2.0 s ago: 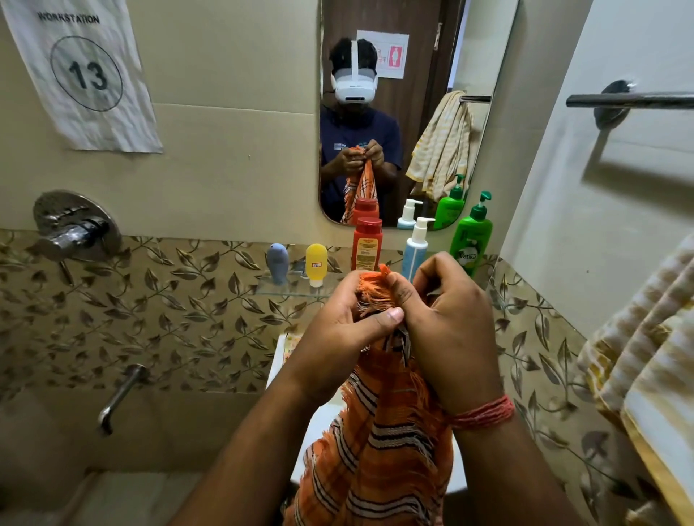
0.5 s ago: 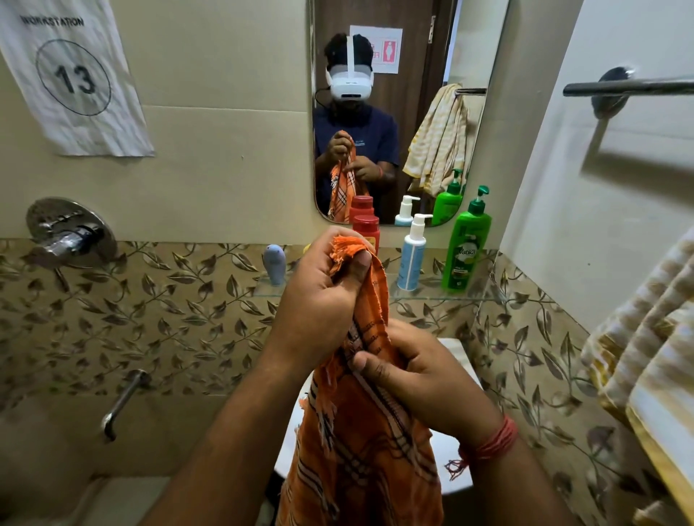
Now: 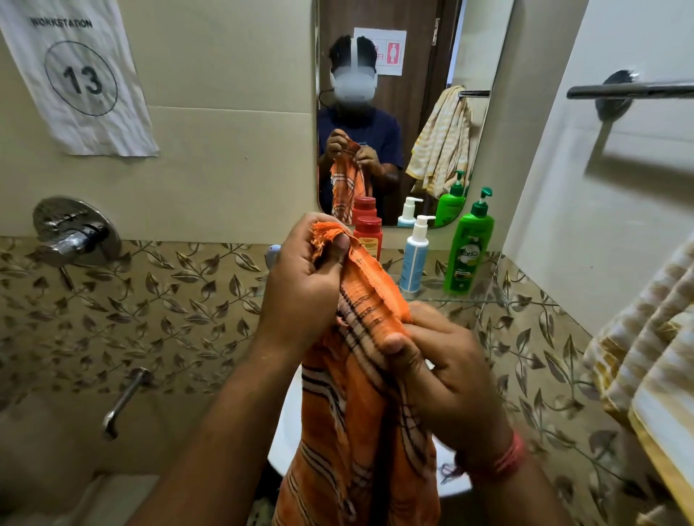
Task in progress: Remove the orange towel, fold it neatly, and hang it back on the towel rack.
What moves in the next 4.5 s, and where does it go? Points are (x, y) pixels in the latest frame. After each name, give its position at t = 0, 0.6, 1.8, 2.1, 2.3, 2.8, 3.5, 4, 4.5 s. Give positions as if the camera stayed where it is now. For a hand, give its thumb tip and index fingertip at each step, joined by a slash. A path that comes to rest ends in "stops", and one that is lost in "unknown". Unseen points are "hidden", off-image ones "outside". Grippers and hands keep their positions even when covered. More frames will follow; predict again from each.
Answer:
orange plaid towel: (358, 418) (329, 408) (321, 426) (319, 423) (318, 417) (336, 400) (340, 400) (372, 452) (362, 411)
left hand: (344, 234)/(347, 234) (319, 206)/(323, 201) (303, 218)/(310, 217) (307, 215)/(312, 214) (283, 205)/(285, 204) (286, 198)/(289, 202) (258, 197)/(258, 195) (392, 333)/(390, 319) (288, 257)/(291, 264)
right hand: (388, 325)/(370, 357) (367, 342)/(352, 348) (332, 357)/(342, 347) (326, 364)/(335, 382) (347, 372)/(360, 398) (399, 343)/(394, 361) (402, 355)/(409, 348) (381, 323)/(385, 300) (443, 347)/(449, 357)

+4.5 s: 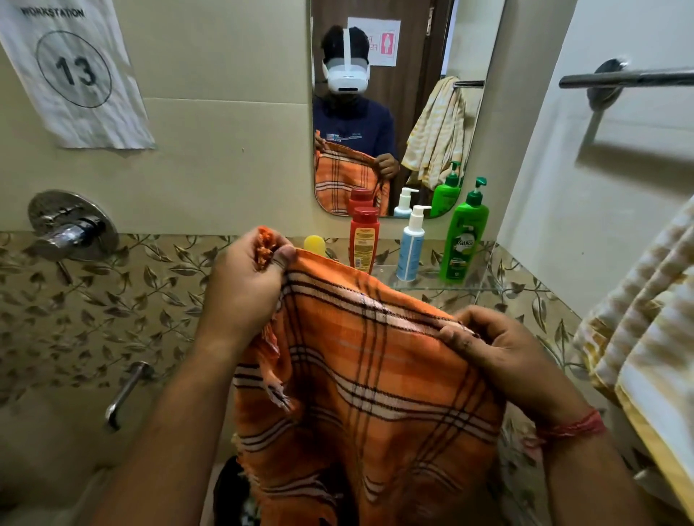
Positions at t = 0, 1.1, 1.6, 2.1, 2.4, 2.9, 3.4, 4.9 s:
orange plaid towel: (363, 390) (324, 435) (320, 452) (318, 470) (313, 473) (321, 451) (319, 425) (369, 449)
left hand: (289, 245)/(292, 251) (320, 263)/(328, 268) (274, 260)/(278, 265) (316, 262)/(318, 265) (326, 259)/(327, 266) (301, 240)/(301, 242) (263, 210)/(263, 212) (385, 327)/(374, 286)
right hand: (440, 329)/(445, 339) (352, 399)/(346, 384) (403, 387)/(406, 406) (374, 356)/(374, 367) (346, 363)/(340, 354) (348, 370)/(331, 362) (377, 356)/(390, 381) (367, 299)/(369, 310)

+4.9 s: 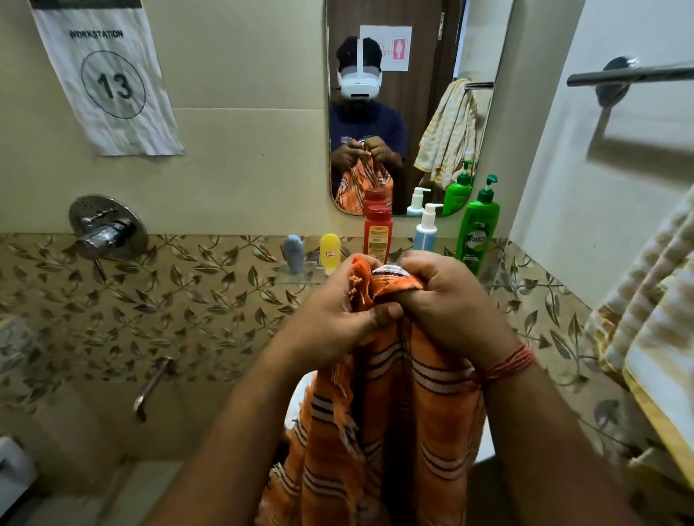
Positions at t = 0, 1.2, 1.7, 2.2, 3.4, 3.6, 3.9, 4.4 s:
orange plaid towel: (385, 418) (391, 386) (391, 379) (397, 367) (390, 373) (384, 373) (382, 373) (381, 382)
left hand: (399, 308)/(388, 273) (358, 268)/(367, 280) (372, 265)/(368, 280) (374, 270)/(369, 282) (381, 265)/(384, 263) (378, 256)/(382, 259) (386, 271)/(407, 262) (385, 268)/(400, 276)
right hand: (382, 284)/(385, 293) (466, 296)/(481, 316) (461, 296)/(464, 298) (483, 272)/(492, 293) (404, 271)/(401, 277) (406, 272)/(406, 273) (386, 255)/(388, 258) (380, 260)/(396, 268)

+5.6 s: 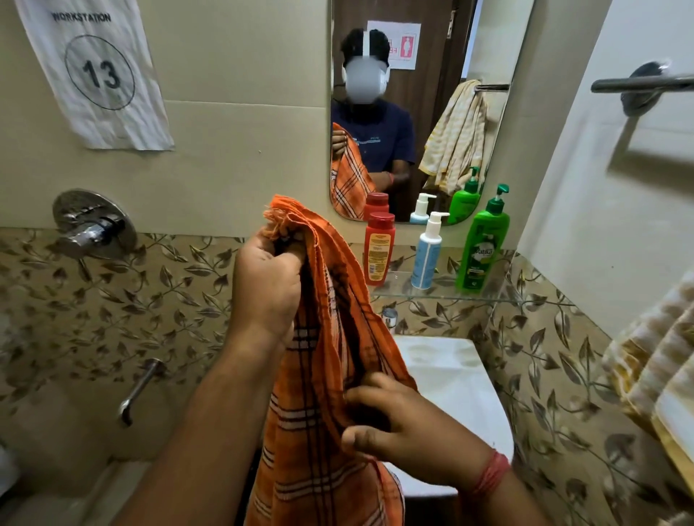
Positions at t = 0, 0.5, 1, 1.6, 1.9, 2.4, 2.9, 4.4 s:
orange plaid towel: (320, 385) (313, 387) (319, 391) (309, 398) (301, 396) (297, 403) (297, 400) (365, 401)
left hand: (300, 243)/(309, 232) (242, 253)/(249, 232) (244, 266)/(245, 254) (252, 256)/(261, 235) (248, 252)/(260, 227) (260, 245)/(272, 221) (252, 247)/(267, 222) (263, 271)/(270, 263)
right hand: (340, 426)/(338, 396) (390, 403)/(401, 390) (426, 356)/(446, 391) (391, 406)/(401, 411) (380, 425)/(366, 402) (321, 455)/(304, 402) (318, 450)/(329, 414) (510, 288)/(514, 280)

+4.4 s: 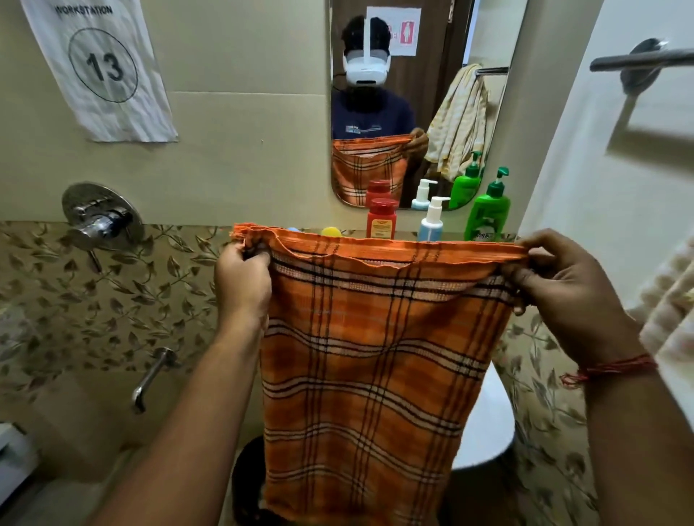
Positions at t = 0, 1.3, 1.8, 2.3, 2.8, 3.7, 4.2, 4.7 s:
orange plaid towel: (369, 374) (382, 409) (391, 438) (387, 449) (350, 436) (383, 381) (384, 338) (397, 330)
left hand: (268, 254)/(275, 246) (278, 253)/(292, 268) (320, 272)/(332, 287) (379, 283)/(402, 286) (332, 287)/(346, 278) (327, 237)/(342, 234) (344, 169)/(348, 170) (341, 199)/(342, 192)
right hand: (507, 264)/(510, 254) (519, 302)/(510, 298) (485, 336)/(465, 307) (394, 293)/(389, 290) (398, 403)/(390, 363) (484, 258)/(479, 234) (451, 247)/(447, 219) (432, 234)/(421, 218)

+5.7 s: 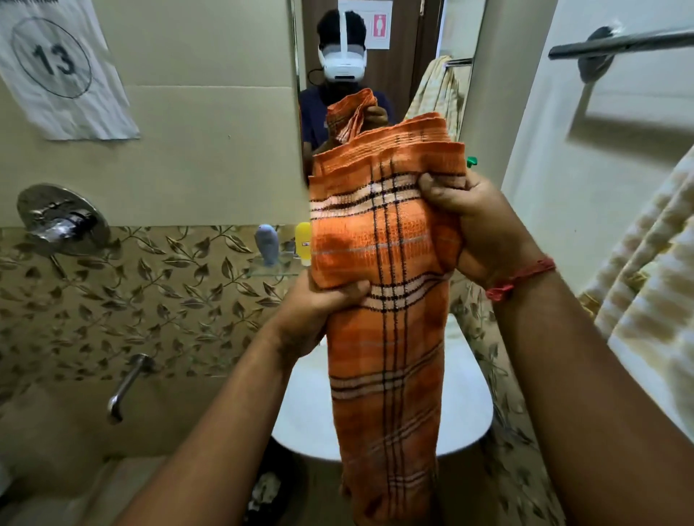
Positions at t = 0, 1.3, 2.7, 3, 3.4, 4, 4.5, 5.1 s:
orange plaid towel: (387, 314) (381, 355) (369, 314) (429, 255) (557, 117) (594, 154) (593, 155) (588, 114)
left hand: (376, 293)/(374, 263) (354, 268)/(324, 238) (359, 238)/(363, 207) (423, 159)/(424, 153) outside outside/(663, 29) outside/(656, 30) (528, 80)/(554, 66)
right hand: (421, 183)/(411, 172) (427, 267)/(428, 243) (412, 265)/(423, 219) (486, 174)/(503, 174) outside outside/(675, 6) (572, 48)/(637, 15) (562, 28)/(613, 65)

